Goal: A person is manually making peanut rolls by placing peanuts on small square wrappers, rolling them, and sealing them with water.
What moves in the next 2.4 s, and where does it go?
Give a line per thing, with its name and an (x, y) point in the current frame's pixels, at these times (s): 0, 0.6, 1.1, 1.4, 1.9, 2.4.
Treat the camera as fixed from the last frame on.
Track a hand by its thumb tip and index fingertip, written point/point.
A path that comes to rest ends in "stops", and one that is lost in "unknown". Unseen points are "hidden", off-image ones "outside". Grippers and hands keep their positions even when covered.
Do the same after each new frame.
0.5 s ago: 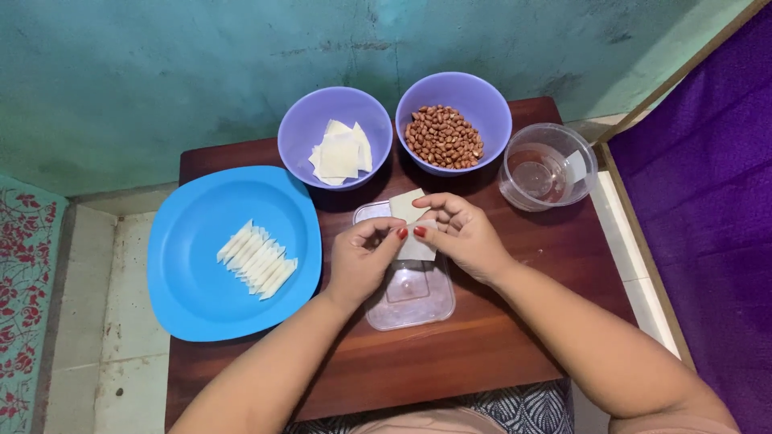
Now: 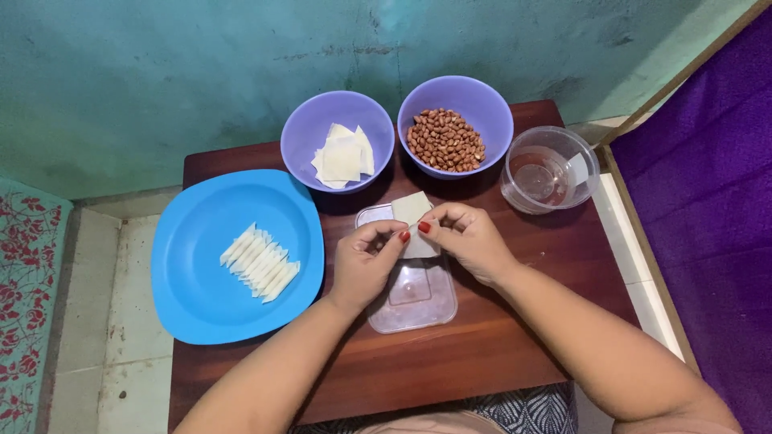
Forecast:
left hand: (408, 235)/(409, 228) (416, 241)/(406, 218) (401, 232)/(396, 215) (411, 238)/(403, 215) (413, 249)/(405, 213) (415, 249)/(398, 204)
right hand: (417, 224)/(418, 223) (419, 227)/(416, 220) (418, 239)/(416, 227) (417, 242)/(418, 230) (416, 238)/(418, 234) (422, 230)/(422, 223)

